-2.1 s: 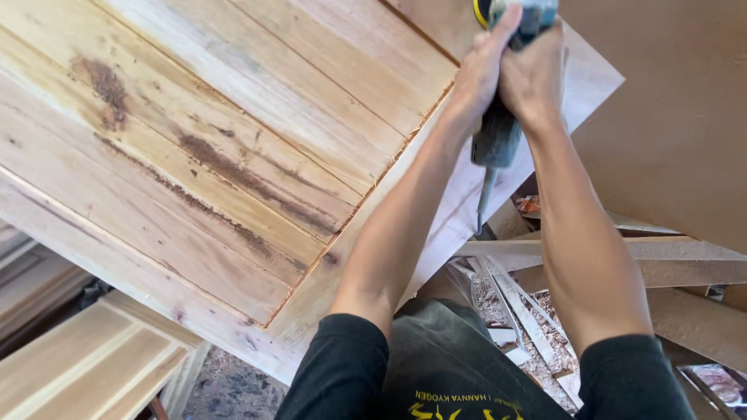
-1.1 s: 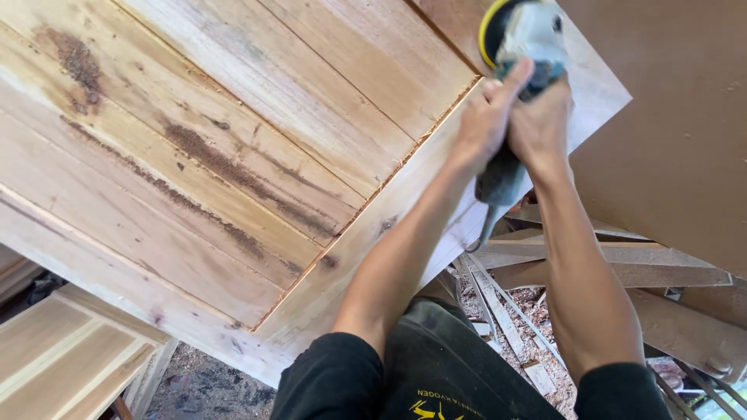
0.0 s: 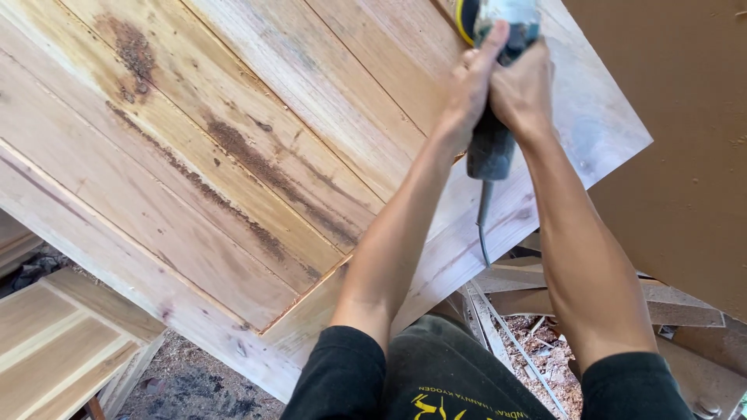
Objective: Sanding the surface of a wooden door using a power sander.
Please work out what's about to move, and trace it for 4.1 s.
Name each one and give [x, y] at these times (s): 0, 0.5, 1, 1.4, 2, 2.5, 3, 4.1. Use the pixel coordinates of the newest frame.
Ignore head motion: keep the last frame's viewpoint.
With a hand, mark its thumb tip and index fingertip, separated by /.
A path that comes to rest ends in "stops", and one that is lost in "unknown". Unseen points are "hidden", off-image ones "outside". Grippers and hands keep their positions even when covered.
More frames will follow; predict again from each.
teal power sander with yellow-rimmed disc: [501, 68] [486, 13] [607, 104] [633, 168] [577, 214] [473, 280] [462, 376] [470, 331]
left hand: [502, 33]/[507, 63] outside/[488, 26] [637, 75]/[606, 105] [671, 148]/[631, 180] [609, 200]/[568, 200] [479, 272]/[473, 262] [436, 411]/[429, 397] [473, 373]/[458, 373]
right hand: [466, 56]/[505, 48] [450, 5]/[481, 9] [581, 86]/[596, 98] [609, 146]/[621, 157] [566, 192]/[581, 205] [458, 280]/[480, 273] [462, 369]/[459, 360] [477, 311]/[451, 305]

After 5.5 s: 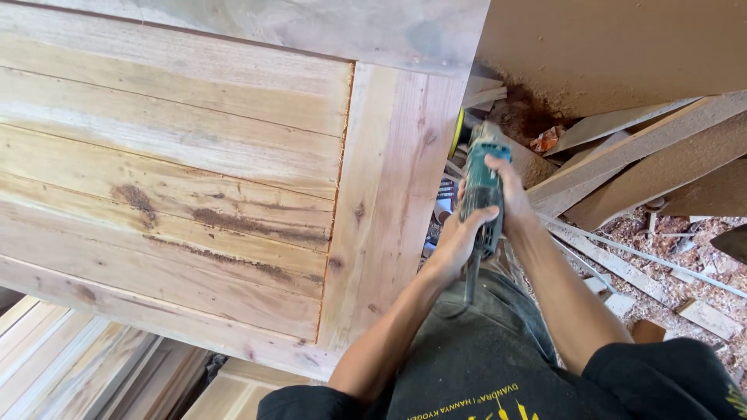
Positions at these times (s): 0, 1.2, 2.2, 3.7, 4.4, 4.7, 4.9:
teal power sander with yellow-rimmed disc: [484, 177] [503, 119] [471, 229] [417, 278] [363, 306] [348, 341] [344, 332]
left hand: [506, 206]/[496, 218] [509, 146]/[511, 159] [483, 275]/[477, 271] [410, 305]/[430, 274] [341, 337]/[380, 295] [330, 369]/[364, 330] [327, 355]/[357, 314]
right hand: [486, 149]/[467, 169] [512, 90]/[488, 97] [479, 203]/[459, 209] [407, 285]/[423, 262] [352, 317]/[359, 286] [346, 357]/[350, 324] [341, 345]/[340, 325]

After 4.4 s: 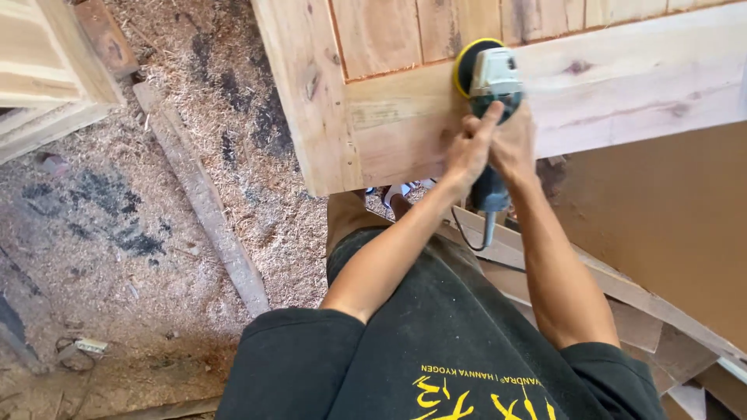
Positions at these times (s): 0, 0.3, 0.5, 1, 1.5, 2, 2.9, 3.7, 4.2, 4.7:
teal power sander with yellow-rimmed disc: [493, 114] [409, 117] [423, 106] [427, 107] [400, 114] [410, 154] [393, 131] [425, 197] [419, 205] [420, 208]
left hand: [515, 101]/[491, 131] [404, 109]/[408, 131] [426, 94]/[430, 113] [426, 92]/[431, 113] [397, 108]/[405, 126] [410, 155]/[420, 171] [391, 131]/[403, 148] [408, 192]/[426, 204] [409, 201]/[433, 216] [405, 202]/[421, 220]
right hand: [459, 108]/[485, 100] [385, 125]/[413, 111] [397, 111]/[411, 97] [403, 107]/[430, 95] [375, 121]/[403, 108] [388, 162]/[422, 149] [368, 136]/[398, 120] [408, 214]/[432, 192] [406, 219]/[433, 198] [407, 224]/[431, 198]

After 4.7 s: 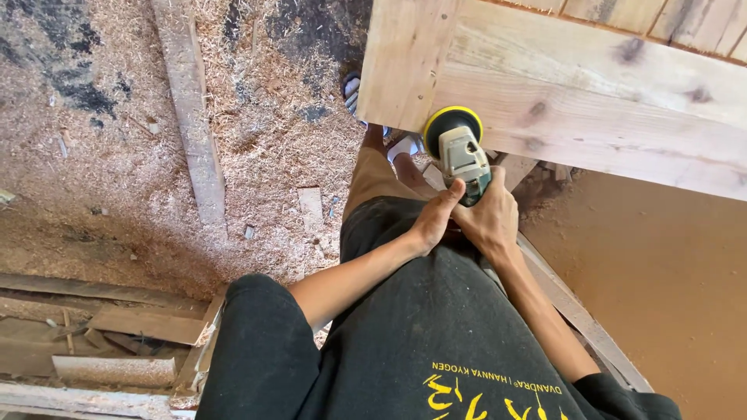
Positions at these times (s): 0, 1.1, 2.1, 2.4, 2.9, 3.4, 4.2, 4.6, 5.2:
teal power sander with yellow-rimmed disc: [469, 180] [579, 187] [541, 159] [584, 164] [485, 120] [458, 104] [405, 96] [381, 124] [371, 99]
left hand: [468, 168]/[455, 192] [589, 208]/[551, 207] [419, 145]/[423, 108] [407, 162]/[414, 126] [432, 185]/[430, 178] [459, 99]/[442, 121] [425, 87]/[400, 117] [371, 117]/[366, 125] [390, 116]/[362, 106]
right hand: [449, 191]/[483, 174] [551, 178]/[583, 177] [512, 162]/[546, 156] [548, 149]/[582, 153] [458, 128]/[503, 116] [446, 106]/[475, 110] [400, 66]/[405, 111] [379, 98]/[381, 137] [372, 74]/[354, 112]

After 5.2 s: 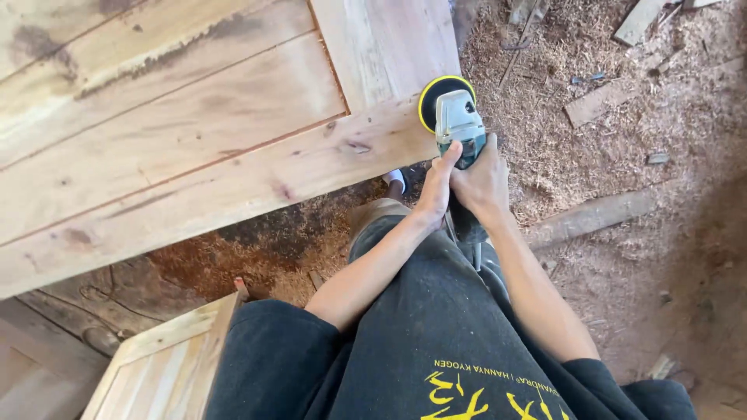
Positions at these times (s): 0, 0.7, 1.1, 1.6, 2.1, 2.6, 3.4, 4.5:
teal power sander with yellow-rimmed disc: [462, 149] [468, 150] [458, 141] [454, 148] [468, 145] [393, 167] [386, 197] [308, 222]
left hand: [471, 137]/[470, 149] [481, 132]/[479, 149] [468, 122]/[469, 141] [448, 118]/[464, 144] [448, 129]/[476, 145] [369, 168]/[397, 161] [359, 200]/[387, 187] [289, 222]/[328, 214]
right hand: [443, 159]/[478, 154] [444, 147]/[478, 151] [434, 138]/[471, 145] [428, 142]/[467, 147] [442, 138]/[479, 145] [378, 179]/[413, 148] [370, 214]/[394, 189] [288, 227]/[323, 209]

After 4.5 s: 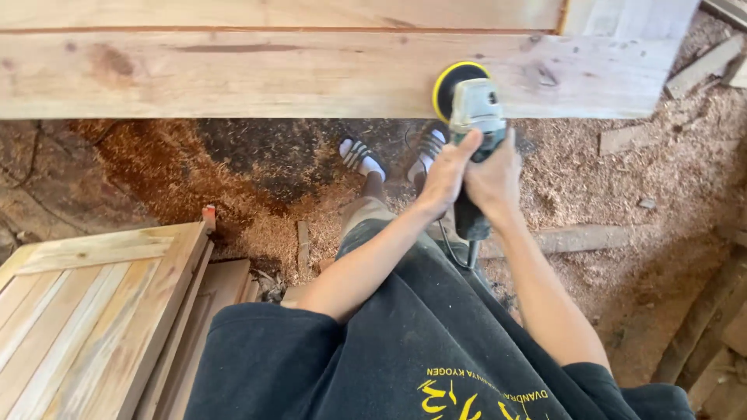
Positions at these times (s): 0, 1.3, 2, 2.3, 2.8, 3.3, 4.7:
teal power sander with yellow-rimmed disc: [476, 140] [316, 80] [270, 78] [335, 84] [490, 103] [480, 147] [333, 91]
left hand: [496, 126]/[493, 140] [304, 51]/[347, 77] [252, 59]/[302, 84] [321, 67]/[351, 83] [514, 82]/[486, 114] [502, 131]/[484, 156] [319, 71]/[358, 106]
right hand: [446, 139]/[484, 132] [283, 75]/[326, 68] [244, 83]/[283, 73] [312, 90]/[348, 88] [465, 96]/[483, 99] [454, 151]/[482, 148] [304, 96]/[338, 88]

